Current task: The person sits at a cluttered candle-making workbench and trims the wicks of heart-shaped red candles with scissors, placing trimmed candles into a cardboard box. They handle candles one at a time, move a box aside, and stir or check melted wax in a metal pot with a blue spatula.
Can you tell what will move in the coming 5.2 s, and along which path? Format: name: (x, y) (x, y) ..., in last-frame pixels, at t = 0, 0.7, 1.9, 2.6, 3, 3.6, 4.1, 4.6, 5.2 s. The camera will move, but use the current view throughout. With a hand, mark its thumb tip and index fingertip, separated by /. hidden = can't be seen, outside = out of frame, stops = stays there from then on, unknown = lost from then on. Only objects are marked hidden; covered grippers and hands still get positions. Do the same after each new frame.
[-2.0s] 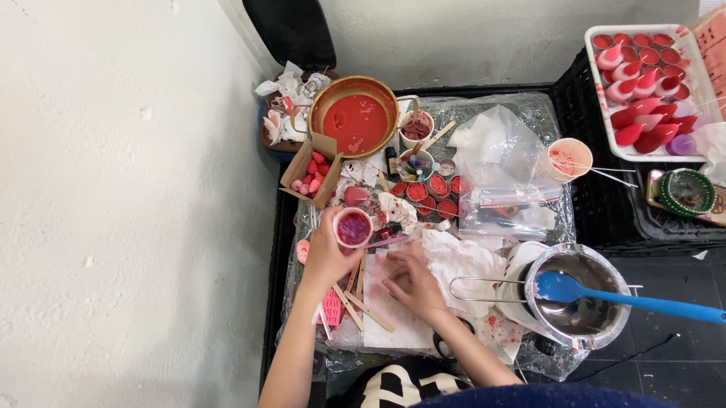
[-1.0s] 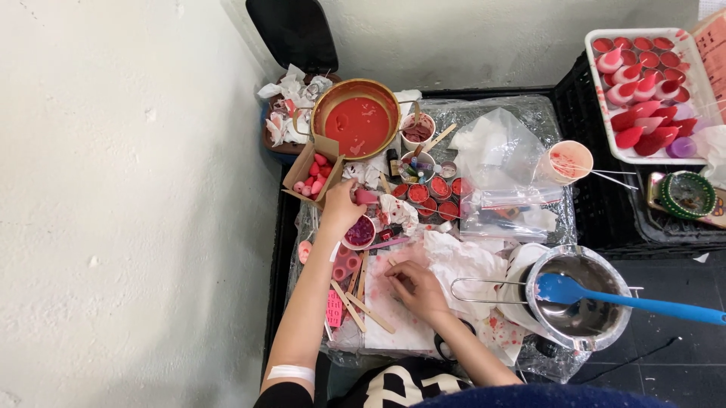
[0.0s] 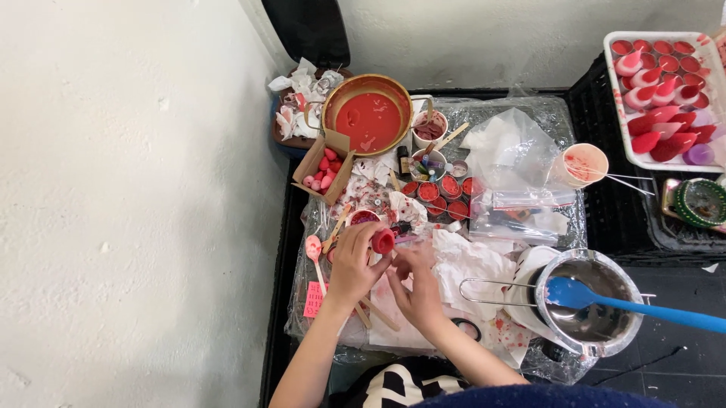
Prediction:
small red candle mold: (383, 240) (382, 251) (384, 256) (381, 259) (380, 260) (373, 256) (349, 236) (352, 241) (360, 233)
left hand: (388, 251)/(380, 223) (384, 261)/(375, 232) (390, 267)/(370, 241) (390, 272)/(363, 238) (385, 266)/(369, 241) (378, 260)/(366, 240) (360, 243)/(336, 220) (352, 242)/(349, 236) (369, 245)/(353, 234)
right hand: (387, 273)/(394, 251) (385, 266)/(387, 254) (388, 268)/(390, 261) (387, 272)/(386, 260) (389, 272)/(387, 263) (383, 262)/(385, 256) (372, 229)/(367, 220) (373, 238)/(364, 226) (377, 236)/(371, 225)

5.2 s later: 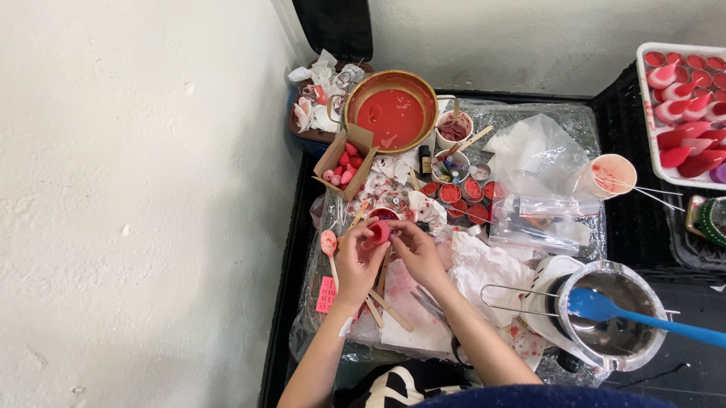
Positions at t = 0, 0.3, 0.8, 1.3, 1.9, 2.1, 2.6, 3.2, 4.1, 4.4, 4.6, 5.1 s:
paper cup of red and purple wax: (382, 221) (382, 221) (382, 221) (384, 224) (386, 232) (386, 234) (386, 235) (383, 236) (385, 237) (388, 238) (386, 236) (380, 236)
small red candle mold: (378, 232) (380, 236) (373, 239) (356, 235) (341, 223) (343, 225) (340, 229) (341, 230) (343, 227) stops
left hand: (387, 245)/(372, 233) (388, 246)/(369, 222) (383, 248)/(364, 221) (363, 244)/(343, 217) (346, 230)/(333, 198) (350, 236)/(340, 202) (351, 238)/(338, 207) (349, 235)/(341, 214) (351, 239)/(338, 205) (351, 240)/(336, 210) (345, 239)/(334, 212) (341, 231)/(345, 219)
right hand: (393, 237)/(387, 224) (396, 229)/(390, 224) (393, 230)/(390, 228) (392, 233)/(399, 230) (396, 235)/(395, 222) (398, 239)/(395, 226) (394, 236)/(394, 230) (393, 245)/(400, 241) (397, 245)/(398, 234) (396, 244)/(400, 218) (397, 246)/(404, 236) (409, 253)/(415, 225)

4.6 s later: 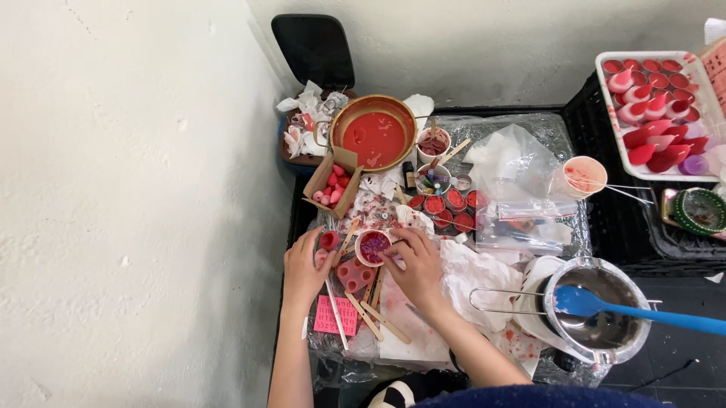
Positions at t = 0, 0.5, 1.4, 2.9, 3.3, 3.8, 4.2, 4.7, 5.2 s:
small red candle mold: (329, 240) (332, 241) (332, 241) (332, 241) (328, 235) (332, 255) (373, 294) (395, 331) (401, 334)
thin metal tweezers: (453, 223) (453, 223) (453, 223) (453, 223) (439, 217) (428, 244) (433, 320) (446, 361) (452, 371)
left hand: (334, 253)/(320, 228) (328, 246)/(331, 234) (504, 283)/(528, 258) (375, 236)/(377, 230) (332, 242)/(323, 223) (343, 259)/(326, 244) (385, 304)/(373, 276) (407, 337)/(398, 310) (411, 342)/(403, 315)
right hand: (383, 256)/(389, 246) (395, 262)/(398, 234) (450, 309)/(452, 297) (447, 269)/(443, 257) (450, 231)/(445, 218) (430, 254)/(433, 244) (414, 315)/(421, 310) (422, 344)/(434, 344) (427, 349)/(447, 358)

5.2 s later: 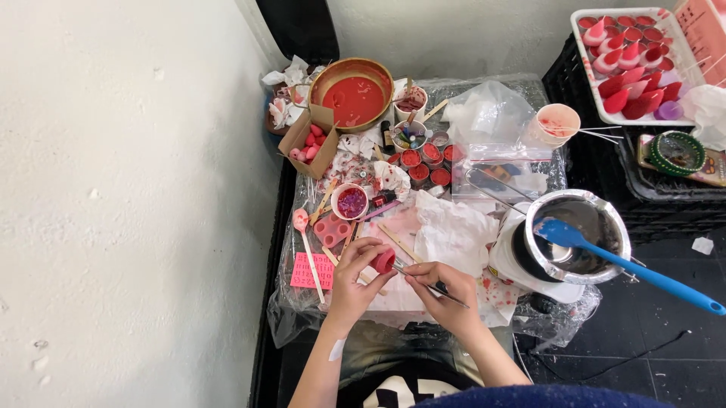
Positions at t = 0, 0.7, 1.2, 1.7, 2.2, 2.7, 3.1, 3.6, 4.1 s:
small red candle mold: (383, 261) (384, 257) (383, 250) (368, 241) (381, 228) (390, 226) (396, 227) (404, 227) (401, 230)
thin metal tweezers: (431, 287) (432, 282) (427, 275) (404, 270) (402, 262) (405, 256) (406, 255) stops
left hand: (395, 274)/(386, 246) (396, 272)/(390, 243) (397, 267)/(390, 238) (359, 231)/(374, 228) (394, 224)/(397, 224) (394, 221)/(401, 231) (404, 222)/(412, 231) (411, 222)/(419, 232) (411, 229)/(418, 238)
right hand: (409, 277)/(429, 284) (408, 271)/(426, 279) (403, 266)/(417, 269) (409, 278)/(407, 269) (407, 272)/(407, 283) (409, 266)/(407, 281) (413, 262)/(410, 278) stops

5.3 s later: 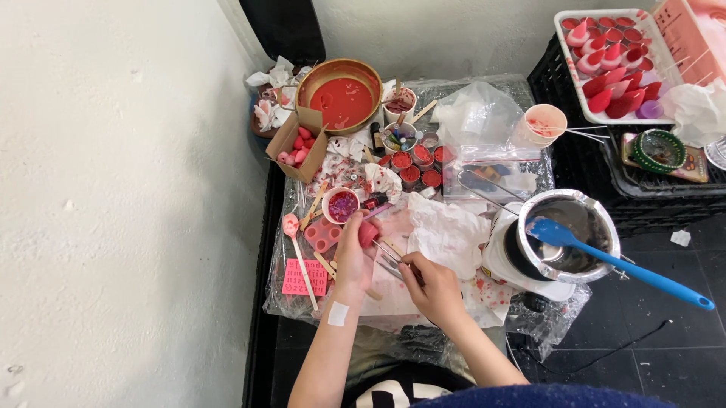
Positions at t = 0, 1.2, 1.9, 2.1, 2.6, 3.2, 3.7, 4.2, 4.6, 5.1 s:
small red candle mold: (368, 233) (318, 220) (370, 230) (386, 243) (392, 246) (379, 232) (380, 226) stops
thin metal tweezers: (394, 260) (428, 279) (418, 261) (428, 264) (459, 279) (461, 282) (501, 298) (573, 290) (555, 261) (551, 260)
steel melting pot with wire handle: (568, 235) (568, 235) (568, 235) (568, 235) (568, 235) (568, 235) (568, 235) (558, 217) (503, 200) (404, 189)
blue silicone spatula: (619, 263) (619, 263) (619, 263) (619, 263) (619, 263) (619, 263) (619, 263) (613, 224) (559, 192) (453, 166)
left hand: (355, 216)/(364, 213) (311, 197)/(328, 208) (356, 219)/(377, 219) (375, 234)/(385, 227) (392, 255)/(389, 235) (375, 239)/(378, 223) (465, 214)/(478, 175) (492, 215)/(484, 190) (444, 217)/(430, 193) (355, 223)/(337, 206)
right hand: (401, 268)/(404, 264) (429, 283)/(430, 287) (428, 274)/(423, 271) (438, 278)/(433, 273) (471, 297)/(466, 289) (473, 299)/(468, 290) (516, 319)/(513, 303) (575, 296)/(582, 290) (576, 277)/(581, 280) (579, 280)/(578, 278)

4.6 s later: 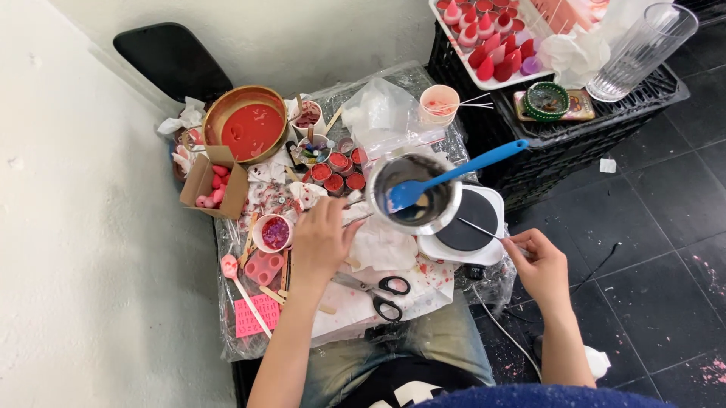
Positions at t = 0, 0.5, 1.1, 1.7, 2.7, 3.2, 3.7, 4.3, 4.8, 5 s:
thin metal tweezers: (485, 231) (483, 230) (480, 227) (479, 232) (464, 245) (420, 269) (415, 280) (420, 280) (437, 288) (447, 286)
steel melting pot with wire handle: (414, 192) (318, 207) (367, 233) (367, 222) stops
blue silicone spatula: (457, 172) (355, 173) (389, 207) (380, 189) stops
left hand: (365, 222)/(345, 203) (278, 254)/(254, 244) (342, 279)/(318, 271) (361, 281)/(340, 267) (397, 301)/(396, 291) (393, 278)/(395, 262) (395, 279)/(400, 256) (397, 282)/(400, 255) (395, 284)/(398, 254) (397, 287)/(400, 265)
right hand: (506, 241)/(511, 242) (510, 242)/(510, 240) (504, 245)/(502, 233) (502, 252)/(500, 244) (488, 267)/(493, 263) (433, 291)/(442, 290) (419, 292)/(428, 293) (429, 296)/(437, 296) (459, 313)/(463, 315) (468, 311)/(470, 313)

